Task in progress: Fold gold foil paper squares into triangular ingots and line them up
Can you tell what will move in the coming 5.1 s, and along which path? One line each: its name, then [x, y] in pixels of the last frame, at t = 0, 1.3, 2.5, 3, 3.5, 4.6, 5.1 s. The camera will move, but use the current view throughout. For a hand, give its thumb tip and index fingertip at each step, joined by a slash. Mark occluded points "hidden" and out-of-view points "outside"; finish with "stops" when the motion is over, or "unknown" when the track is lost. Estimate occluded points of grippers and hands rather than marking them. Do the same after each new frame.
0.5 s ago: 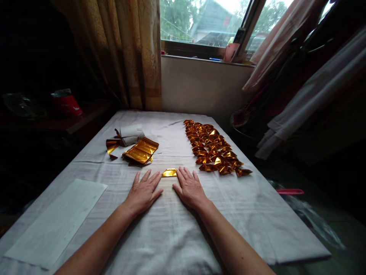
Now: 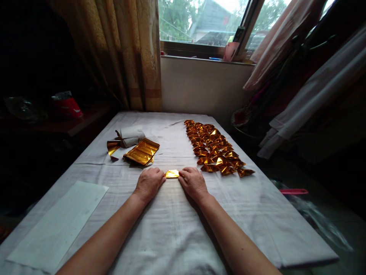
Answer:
folded gold foil ingot: [172, 174] [170, 162] [170, 163] [170, 162] [172, 161] [207, 171] [216, 173]
left hand: [165, 178]/[161, 179] [163, 158]/[162, 161] [163, 159]/[163, 163] stops
right hand: [179, 177]/[178, 174] [178, 158]/[175, 159] [178, 159]/[174, 162] [177, 159]/[173, 161] [180, 158]/[177, 157] [215, 168]/[213, 170] [223, 171]/[222, 171]

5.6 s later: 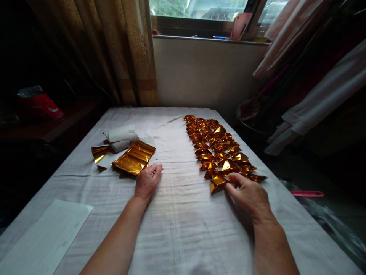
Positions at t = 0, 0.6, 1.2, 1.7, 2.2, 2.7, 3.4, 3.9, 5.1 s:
stack of gold foil sheets: [134, 159] [134, 159] [134, 159] [134, 159] [137, 158] [128, 163] [124, 167] [121, 169] [120, 166]
left hand: [160, 165]/[162, 172] [161, 166]/[162, 172] [160, 166]/[162, 172] [157, 164]/[159, 170] [128, 160]/[123, 155] [119, 158]/[117, 154] [132, 166]/[126, 158] [124, 169]/[120, 161] [130, 174]/[131, 177]
right hand: [228, 183]/[227, 179] [230, 184]/[231, 185] [229, 184]/[228, 182] [169, 168]/[167, 169] [160, 156]/[160, 149] [140, 153]/[142, 150] [130, 142]/[134, 135] unknown

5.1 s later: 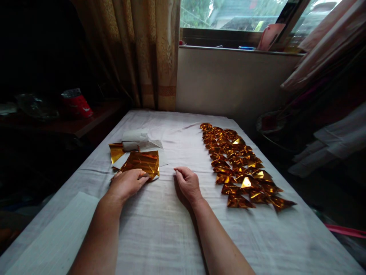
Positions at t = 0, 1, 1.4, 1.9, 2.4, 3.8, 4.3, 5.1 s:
gold foil square with white back: [139, 163] [184, 182] [187, 187] [184, 199] [178, 190] [179, 198] stops
left hand: [147, 177]/[146, 179] [179, 180]/[180, 168] [188, 210]/[187, 182] [181, 217]/[186, 197] [173, 196]/[171, 174] [171, 189]/[169, 189] [171, 190]/[167, 192] [172, 190]/[168, 193]
right hand: [177, 172]/[172, 171] [193, 174]/[192, 172] [201, 197]/[189, 179] [198, 199]/[193, 199] [189, 185]/[187, 183] [188, 196]/[190, 180] [191, 191]/[192, 178] [192, 190]/[191, 181]

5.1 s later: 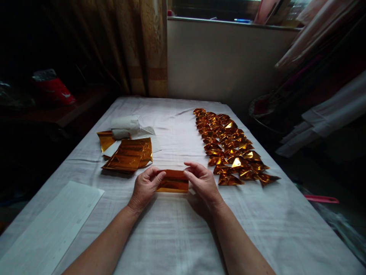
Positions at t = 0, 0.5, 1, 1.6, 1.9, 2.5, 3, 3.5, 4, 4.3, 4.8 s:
left hand: [164, 174]/[161, 177] [165, 174]/[161, 178] [163, 174]/[161, 176] [168, 181]/[168, 177] [168, 185]/[168, 177] [170, 191]/[168, 177] [168, 191]/[168, 177] [168, 190]/[168, 177] [171, 193]/[168, 177] [162, 193]/[164, 175] [155, 192]/[161, 172]
right hand: [183, 172]/[183, 164] [182, 171]/[182, 166] [182, 171]/[179, 166] [180, 173]/[179, 176] [176, 180]/[178, 178] [172, 192]/[176, 177] [187, 191]/[182, 179] [171, 210]/[172, 185] [176, 215]/[174, 189] [176, 215]/[175, 191] [182, 204]/[181, 185]

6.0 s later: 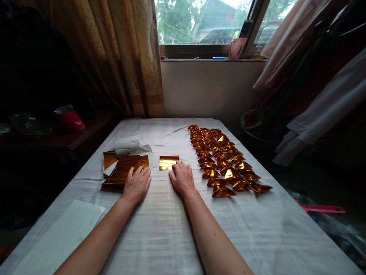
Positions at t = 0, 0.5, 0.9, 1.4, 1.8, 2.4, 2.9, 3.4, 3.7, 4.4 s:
gold foil square with white back: [169, 163] [169, 162] [169, 163] [168, 163] [169, 163] [168, 164] [169, 165] [169, 166] [169, 166] [165, 174]
left hand: [151, 178]/[153, 172] [163, 174]/[162, 163] [165, 176]/[165, 165] [165, 177]/[165, 168] [165, 177]/[166, 167] [166, 176]/[165, 168] [165, 178]/[167, 169] [168, 181]/[170, 172] [166, 184]/[168, 173] [163, 185]/[164, 175]
right hand: [171, 172]/[171, 169] [172, 170]/[171, 168] [173, 170]/[171, 168] [174, 171]/[171, 167] [174, 170]/[171, 167] [172, 171]/[169, 165] [169, 178]/[167, 170] [175, 182]/[176, 171] [176, 181]/[176, 172] [178, 181]/[174, 177]

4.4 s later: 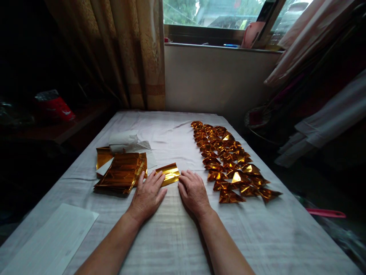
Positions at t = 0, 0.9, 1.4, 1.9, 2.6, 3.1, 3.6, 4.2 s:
left hand: [164, 187]/[166, 176] [165, 189]/[166, 178] [166, 190]/[166, 182] [166, 189]/[167, 181] [165, 188]/[165, 185] [164, 183]/[162, 187] [160, 181]/[159, 166] [158, 179]/[156, 167]
right hand: [181, 183]/[177, 178] [177, 186]/[174, 178] [176, 190]/[174, 183] [174, 188]/[174, 182] [174, 188]/[175, 176] [173, 185]/[172, 179] [178, 177]/[175, 178] [178, 176]/[178, 165]

